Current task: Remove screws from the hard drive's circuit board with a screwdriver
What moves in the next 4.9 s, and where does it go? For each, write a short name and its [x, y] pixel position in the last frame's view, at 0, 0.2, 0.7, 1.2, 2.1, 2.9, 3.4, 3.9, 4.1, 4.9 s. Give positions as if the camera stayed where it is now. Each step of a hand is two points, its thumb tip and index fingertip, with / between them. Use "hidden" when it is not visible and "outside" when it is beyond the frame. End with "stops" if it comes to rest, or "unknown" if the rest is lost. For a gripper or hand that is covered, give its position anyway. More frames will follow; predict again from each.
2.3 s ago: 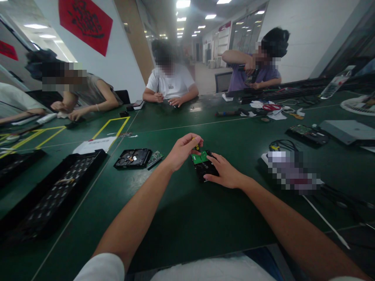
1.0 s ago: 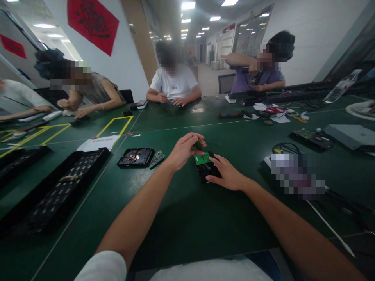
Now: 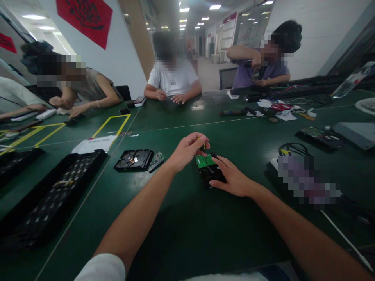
left hand: [207, 137]/[208, 141] [208, 137]/[209, 141] [209, 138]/[209, 143] [208, 138]/[208, 143] [210, 141]/[210, 145] [211, 146]/[213, 148] [207, 142]/[213, 143] [205, 142]/[206, 142] [202, 141]/[206, 143] [204, 143]/[206, 140]
right hand: [212, 183]/[212, 158] [212, 183]/[212, 157] [212, 184]/[212, 157] [212, 184]/[212, 157] [212, 183]/[212, 157] [219, 157]/[217, 151] [218, 162]/[213, 158] [216, 165]/[211, 162] [215, 165]/[212, 162] [211, 170]/[211, 162]

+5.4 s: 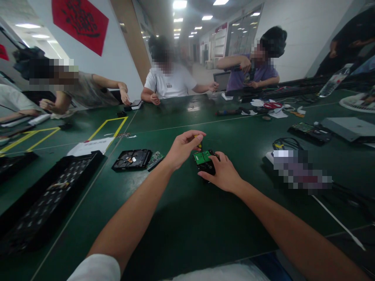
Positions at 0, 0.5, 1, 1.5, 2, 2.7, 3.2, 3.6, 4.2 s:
right hand: [201, 172]/[207, 157] [198, 177]/[207, 156] [200, 177]/[208, 157] [208, 165]/[207, 159] [216, 159]/[211, 157] [217, 159]/[213, 158] [215, 160]/[211, 159] stops

